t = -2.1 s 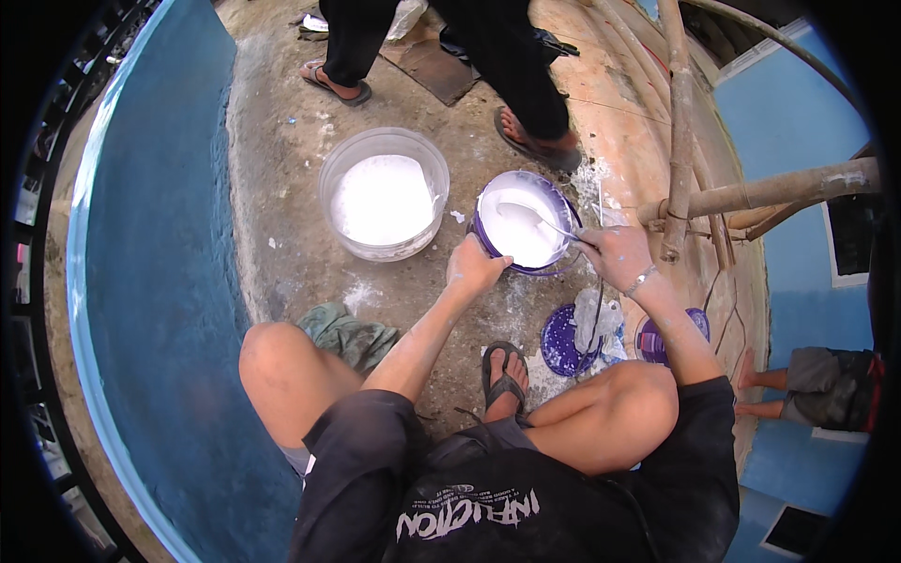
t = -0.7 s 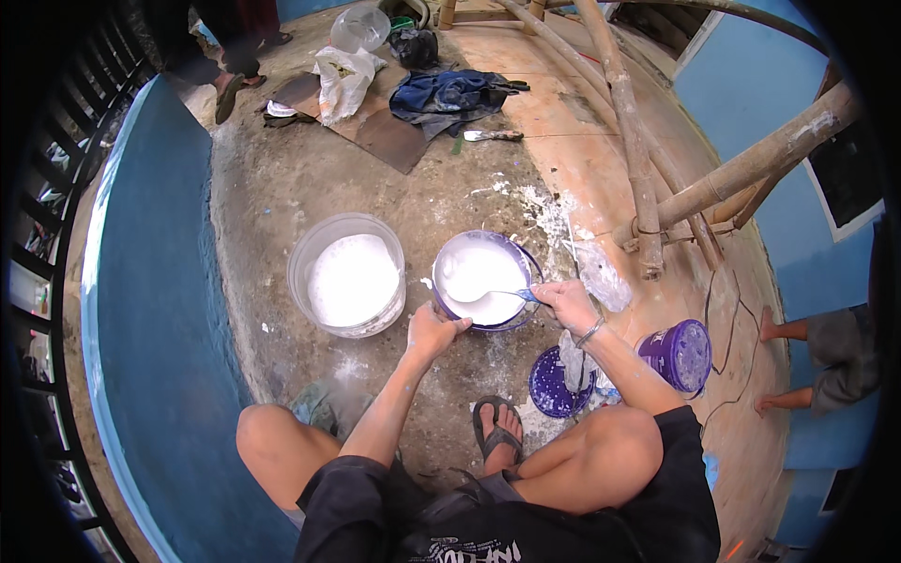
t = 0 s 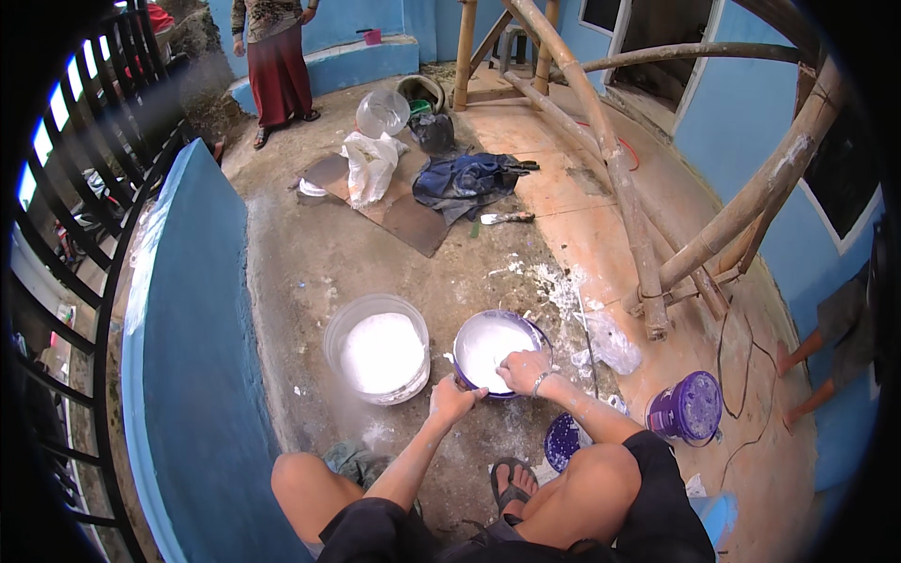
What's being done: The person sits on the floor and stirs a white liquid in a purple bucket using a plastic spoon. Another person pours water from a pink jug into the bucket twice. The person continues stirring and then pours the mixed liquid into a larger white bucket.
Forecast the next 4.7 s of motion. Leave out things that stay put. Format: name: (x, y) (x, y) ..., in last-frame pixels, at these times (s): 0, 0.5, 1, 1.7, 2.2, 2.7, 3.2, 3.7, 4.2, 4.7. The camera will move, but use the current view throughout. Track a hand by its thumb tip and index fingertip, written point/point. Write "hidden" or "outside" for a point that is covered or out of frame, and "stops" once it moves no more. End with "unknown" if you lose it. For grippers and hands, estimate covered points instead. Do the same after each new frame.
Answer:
plastic spoon with blue handle: (503, 367) (535, 342) (526, 363) (537, 357) (517, 341) (518, 374) (503, 345) (531, 366) (541, 362) (520, 341)
right hand: (500, 372)/(508, 376) (546, 350)/(551, 350) (527, 369)/(532, 368) (545, 355)/(549, 357) (514, 344)/(521, 340) (520, 375)/(524, 370) (516, 346)/(516, 340) (529, 363)/(532, 368) (556, 355)/(560, 365) (528, 349)/(532, 342)

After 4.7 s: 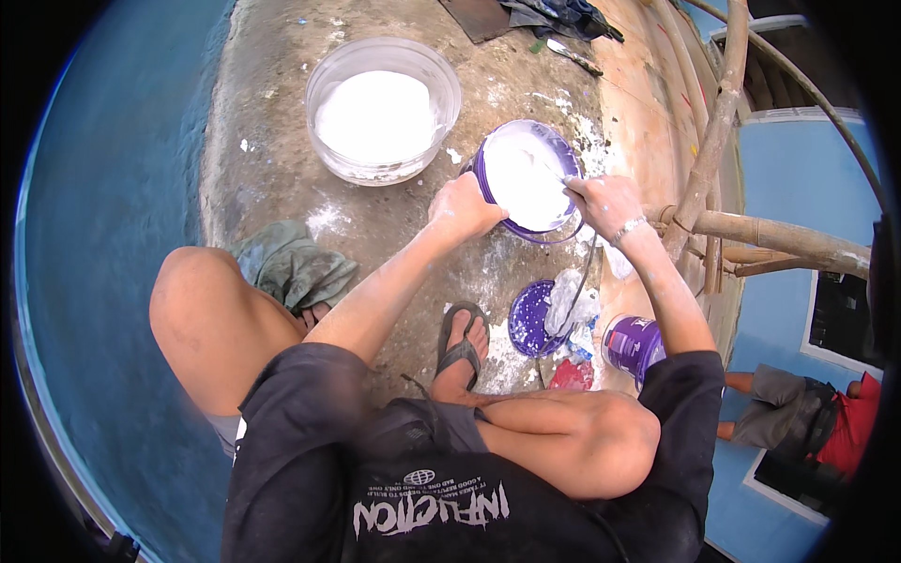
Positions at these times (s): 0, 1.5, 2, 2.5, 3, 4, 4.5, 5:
plastic spoon with blue handle: (563, 180) (550, 182) (580, 206) (528, 169) (559, 179) (530, 198) (538, 165) (571, 199)
right hand: (569, 194)/(573, 189) (557, 180)/(556, 193) (608, 205)/(607, 223) (531, 168)/(534, 171) (559, 181)/(565, 182) (534, 200)/(540, 200) (541, 163)/(548, 163) (574, 194)/(583, 193)

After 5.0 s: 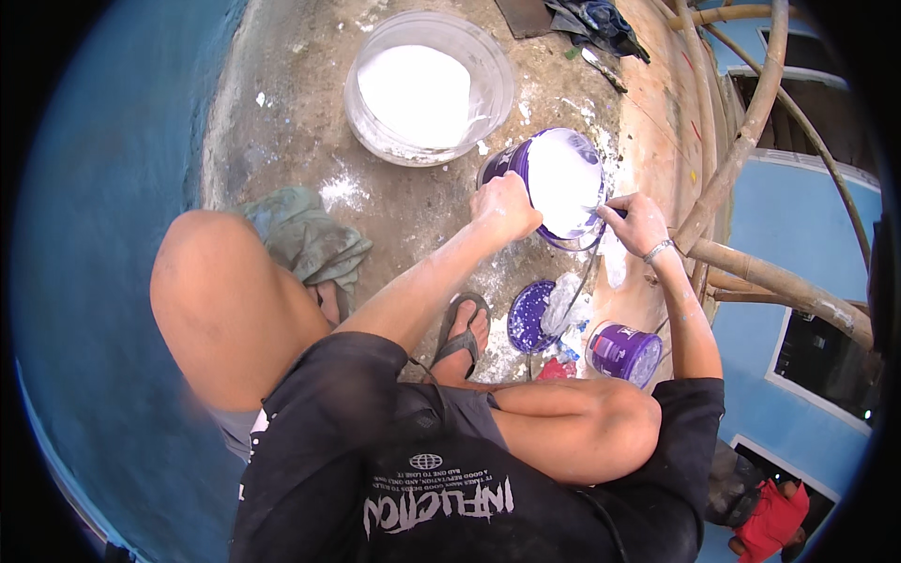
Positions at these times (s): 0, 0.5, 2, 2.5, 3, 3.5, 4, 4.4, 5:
plastic spoon with blue handle: (597, 213) (594, 176) (588, 202) (558, 196) (608, 201) (618, 189) (588, 205) (560, 195) (620, 208)
left hand: (528, 214)/(510, 200) (512, 213)/(493, 190) (522, 215)/(503, 191) (526, 215)/(502, 192) (527, 212)/(503, 189) (530, 217)/(504, 195) stops
right hand: (601, 209)/(608, 209) (613, 210)/(612, 207) (592, 214)/(597, 220) (565, 197)/(569, 198) (632, 222)/(636, 219) (650, 224)/(654, 214) (586, 209)/(595, 212) (568, 198)/(571, 208) (646, 234)/(652, 232)

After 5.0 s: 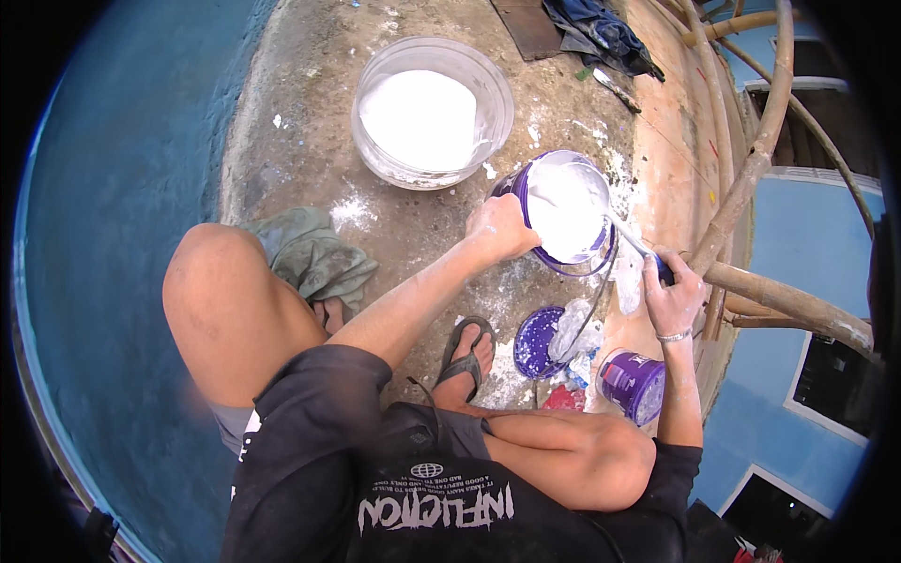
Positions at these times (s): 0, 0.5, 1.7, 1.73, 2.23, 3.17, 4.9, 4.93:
plastic spoon with blue handle: (624, 231) (614, 221) (600, 260) (603, 260) (629, 247) (597, 250) (591, 226) (586, 230)
right hand: (650, 257)/(657, 256) (616, 241)/(620, 236) (618, 269)/(612, 280) (622, 272)/(616, 283) (656, 276)/(649, 283) (623, 278)/(617, 288) (604, 255)/(613, 258) (600, 253)/(610, 257)

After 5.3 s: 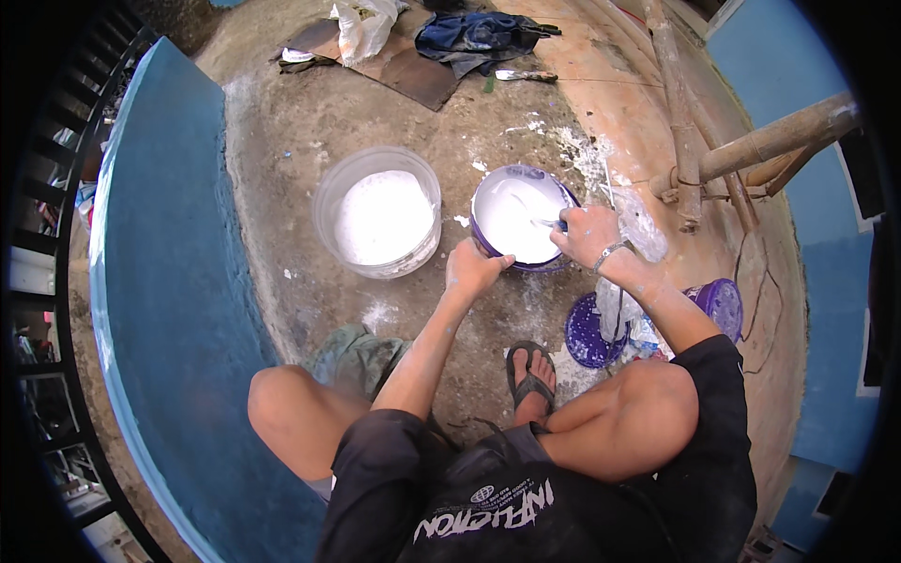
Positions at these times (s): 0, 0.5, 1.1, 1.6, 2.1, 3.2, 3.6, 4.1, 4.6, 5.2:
plastic spoon with blue handle: (546, 222) (550, 222) (549, 219) (519, 198) (539, 224) (556, 202) (532, 231) (573, 224) (571, 202) (548, 232)
right hand: (560, 227)/(572, 224) (561, 230)/(573, 226) (561, 229)/(572, 225) (544, 205)/(541, 199) (539, 227)/(548, 223) (553, 208)/(563, 204) (534, 233)/(542, 227) (613, 233)/(619, 227) (608, 216)/(614, 212) (552, 235)/(561, 232)

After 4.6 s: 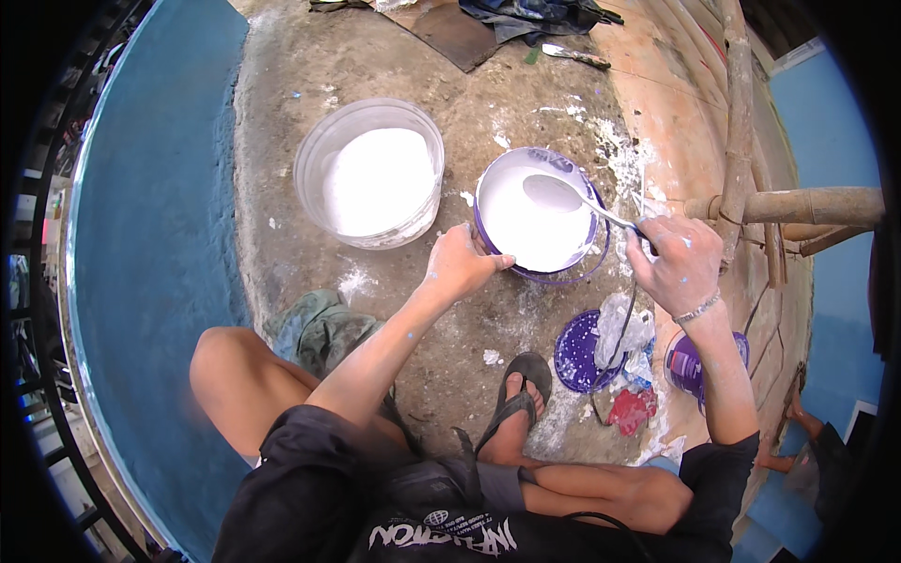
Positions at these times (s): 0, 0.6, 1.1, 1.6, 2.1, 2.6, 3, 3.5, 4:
plastic spoon with blue handle: (598, 210) (563, 236) (553, 229) (590, 246) (618, 213) (642, 206) (603, 217) (561, 231) (567, 231)
left hand: (505, 262)/(477, 251) (504, 264)/(477, 251) (503, 263)/(478, 248) (506, 261)/(482, 247) (513, 260)/(488, 249) (518, 254)/(496, 236) (515, 259)/(487, 243) stops
right hand: (638, 238)/(646, 236) (566, 241)/(578, 239) (567, 229)/(569, 236) (604, 243)/(604, 256) (670, 240)/(665, 251) (684, 233)/(678, 245) (621, 226)/(628, 226) (567, 231)/(575, 224) (572, 228)/(579, 224)

